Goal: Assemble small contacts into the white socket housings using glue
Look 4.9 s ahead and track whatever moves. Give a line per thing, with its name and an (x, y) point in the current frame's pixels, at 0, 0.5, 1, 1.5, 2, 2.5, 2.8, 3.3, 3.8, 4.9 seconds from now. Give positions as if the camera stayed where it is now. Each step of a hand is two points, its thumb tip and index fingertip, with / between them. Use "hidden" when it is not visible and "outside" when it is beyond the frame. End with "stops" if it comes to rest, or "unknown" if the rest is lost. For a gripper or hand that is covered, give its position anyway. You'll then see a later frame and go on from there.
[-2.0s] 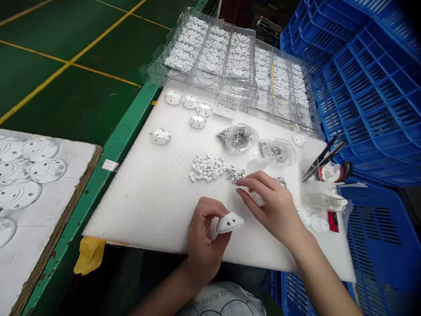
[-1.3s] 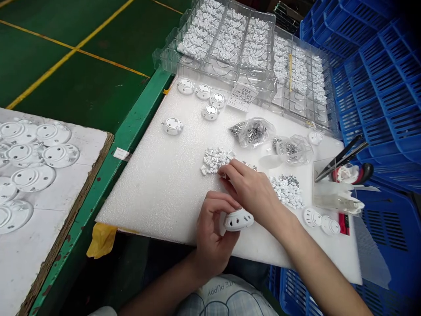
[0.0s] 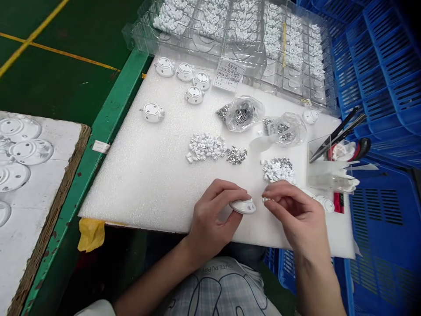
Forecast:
round white socket housing: (243, 206) (244, 206) (243, 206) (242, 204) (250, 206) (254, 211) (254, 210) (255, 218) (258, 218) (228, 193)
small white contact piece: (264, 199) (253, 205) (251, 203) (250, 199) (256, 200) (259, 204) (259, 205) (261, 211) (265, 209) hidden
left hand: (245, 204)/(251, 201) (246, 205)/(254, 198) (244, 205)/(255, 202) (245, 204)/(255, 197) (257, 214)/(260, 199) (264, 224)/(263, 203) (265, 228)/(265, 204) (268, 237)/(266, 212) (271, 241)/(273, 211) (226, 195)/(225, 183)
right hand: (259, 199)/(262, 200) (255, 208)/(257, 210) (247, 213)/(255, 206) (250, 204)/(251, 201) (254, 203)/(258, 199) (257, 206)/(266, 202) (257, 208)/(265, 204) (257, 210)/(263, 209) (260, 209)/(267, 209) (260, 145)/(266, 146)

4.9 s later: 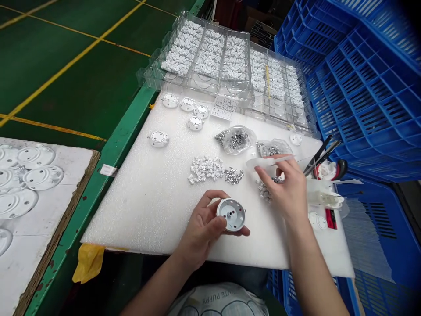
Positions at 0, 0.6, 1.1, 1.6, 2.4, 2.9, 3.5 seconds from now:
round white socket housing: (231, 215) (248, 221) stops
translucent glue bottle: (262, 163) (305, 187) (302, 201) (298, 203) (300, 204) (306, 201) (309, 197)
left hand: (230, 218)/(227, 204) (249, 212)/(240, 210) (251, 211)/(245, 210) stops
right hand: (256, 167)/(261, 168) (333, 174)/(296, 186) (311, 189)/(298, 211) (305, 190)/(298, 213) (307, 191)/(299, 214) (319, 189)/(301, 213) (344, 187)/(307, 208)

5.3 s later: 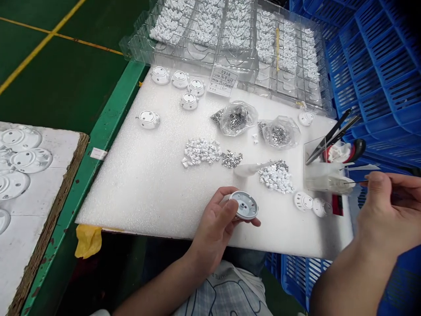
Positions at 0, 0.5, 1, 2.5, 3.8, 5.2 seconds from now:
round white socket housing: (243, 205) (244, 205) (244, 206) (244, 204) (243, 207) (246, 214)
thin metal needle tool: hidden hidden (332, 201) (379, 210) hidden hidden
small white contact piece: hidden hidden hidden hidden (269, 185) (255, 210)
left hand: (239, 195)/(240, 195) (240, 195)/(240, 195) (240, 195)/(240, 195) (238, 195)/(242, 195) (246, 203)/(252, 199) (250, 213)/(257, 207)

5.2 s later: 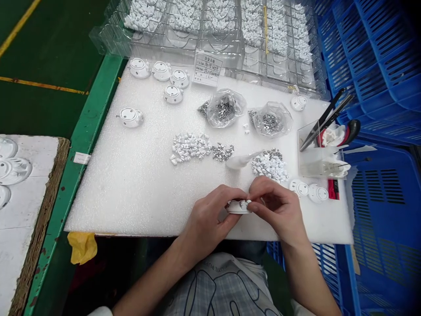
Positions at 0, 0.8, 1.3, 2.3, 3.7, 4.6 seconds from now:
round white socket housing: (239, 207) (238, 206) (241, 207) (241, 211) (226, 200) (232, 204)
translucent glue bottle: (239, 162) (239, 162) (239, 162) (239, 162) (239, 162) (305, 174)
left hand: (243, 206)/(250, 200) (240, 206)/(251, 202) (248, 214)/(252, 197) (250, 220)/(253, 206) (228, 213)/(224, 188) (229, 192)/(229, 194)
right hand: (244, 203)/(247, 203) (243, 209)/(253, 202) (248, 202)/(246, 207) (248, 206)/(249, 208) (246, 171)/(252, 159) (335, 154)/(304, 178)

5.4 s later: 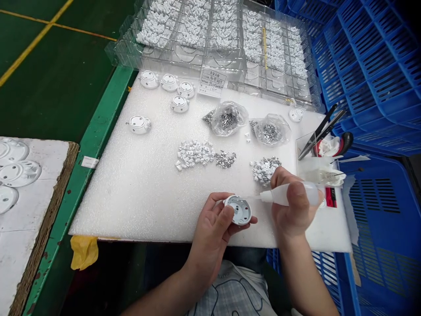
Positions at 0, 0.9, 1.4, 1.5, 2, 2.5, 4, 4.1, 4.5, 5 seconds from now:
translucent glue bottle: (291, 194) (291, 194) (291, 195) (291, 195) (308, 185) (262, 176) (251, 174) stops
right hand: (290, 183)/(287, 206) (290, 182)/(287, 207) (288, 183)/(287, 207) (288, 183)/(287, 207) (342, 179)/(299, 199) (250, 177)/(257, 171) unknown

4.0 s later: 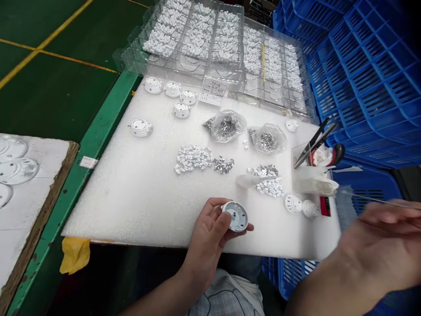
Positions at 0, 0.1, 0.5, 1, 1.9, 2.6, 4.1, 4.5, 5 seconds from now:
thin metal needle tool: hidden hidden (266, 196) (266, 197) (285, 200) (365, 193) (339, 189) stops
left hand: (234, 206)/(231, 207) (233, 206)/(231, 207) (233, 207)/(232, 207) (232, 207)/(231, 207) (222, 200)/(234, 212) stops

